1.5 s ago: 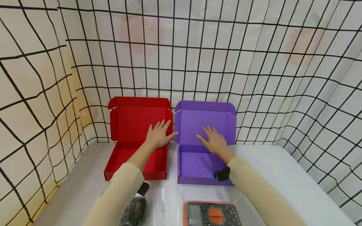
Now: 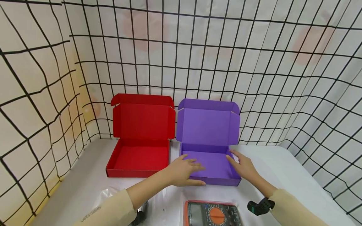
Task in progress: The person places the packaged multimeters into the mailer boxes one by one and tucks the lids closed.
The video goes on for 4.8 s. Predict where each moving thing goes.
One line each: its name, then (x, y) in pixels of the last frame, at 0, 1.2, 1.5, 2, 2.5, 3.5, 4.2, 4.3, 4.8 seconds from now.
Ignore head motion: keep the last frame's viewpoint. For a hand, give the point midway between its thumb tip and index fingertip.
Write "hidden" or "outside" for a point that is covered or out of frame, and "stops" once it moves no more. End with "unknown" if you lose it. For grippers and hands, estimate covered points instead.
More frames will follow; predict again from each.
orange multimeter in clear bag: (213, 215) (213, 215) (213, 215) (213, 215) (213, 215) (213, 216) (213, 215) (213, 215) (210, 206)
left hand: (207, 176) (215, 209) (217, 211) (216, 217) (212, 218) (209, 218) (210, 219) (209, 219) (207, 210)
right hand: (231, 153) (236, 160) (236, 160) (237, 160) (237, 161) stops

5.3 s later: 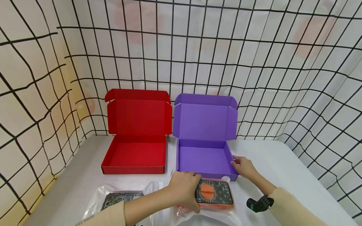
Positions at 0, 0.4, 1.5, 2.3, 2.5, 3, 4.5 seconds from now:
orange multimeter in clear bag: (204, 193) (203, 184) (205, 153) (205, 146) (204, 147) (205, 153) (205, 156)
left hand: (201, 195) (201, 186) (203, 155) (204, 148) (204, 149) (205, 152) (205, 156)

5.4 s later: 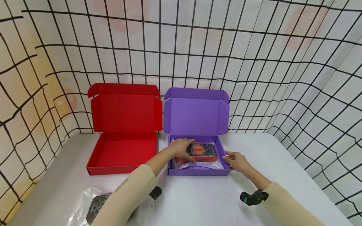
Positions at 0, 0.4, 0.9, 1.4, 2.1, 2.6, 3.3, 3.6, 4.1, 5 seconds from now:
left hand: (198, 149) (193, 138) (185, 121) (182, 116) (176, 115) (179, 117) (175, 114) (172, 113) (172, 116) (167, 120)
right hand: (226, 154) (225, 150) (227, 123) (227, 123) (226, 123) (224, 123) (225, 124) (226, 126) (225, 128) (235, 129)

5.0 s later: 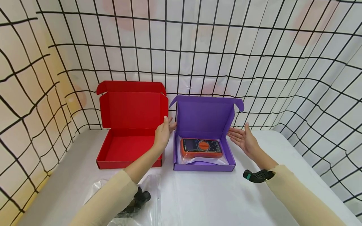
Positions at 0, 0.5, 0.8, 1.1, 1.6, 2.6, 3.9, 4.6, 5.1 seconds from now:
purple mailer box: (203, 135) (204, 137) (205, 140) (205, 142) (205, 145) (204, 150) (202, 154) stops
left hand: (173, 117) (174, 120) (175, 125) (176, 130) (175, 134) (180, 138) (180, 145) (181, 148) (181, 150)
right hand: (241, 126) (242, 128) (242, 130) (240, 131) (239, 134) (237, 140) (231, 149) stops

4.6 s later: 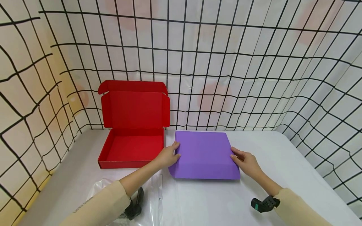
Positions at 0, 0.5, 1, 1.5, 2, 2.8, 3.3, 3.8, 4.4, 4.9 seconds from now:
left hand: (182, 149) (183, 150) (182, 155) (181, 164) (180, 169) (180, 173) (180, 173) (177, 173) (180, 153) (181, 153)
right hand: (233, 151) (233, 152) (235, 156) (237, 165) (238, 168) (239, 169) (239, 169) (238, 167) (237, 164) (236, 164)

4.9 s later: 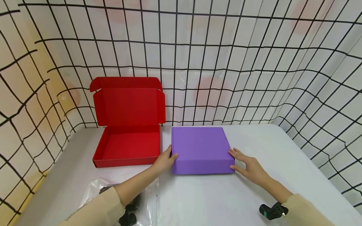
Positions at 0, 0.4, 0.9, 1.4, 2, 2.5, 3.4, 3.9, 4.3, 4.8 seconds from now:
right hand: (232, 159) (232, 160) (232, 159) (232, 160) (232, 161) (232, 161) (233, 161) (231, 158) (230, 149) (228, 150)

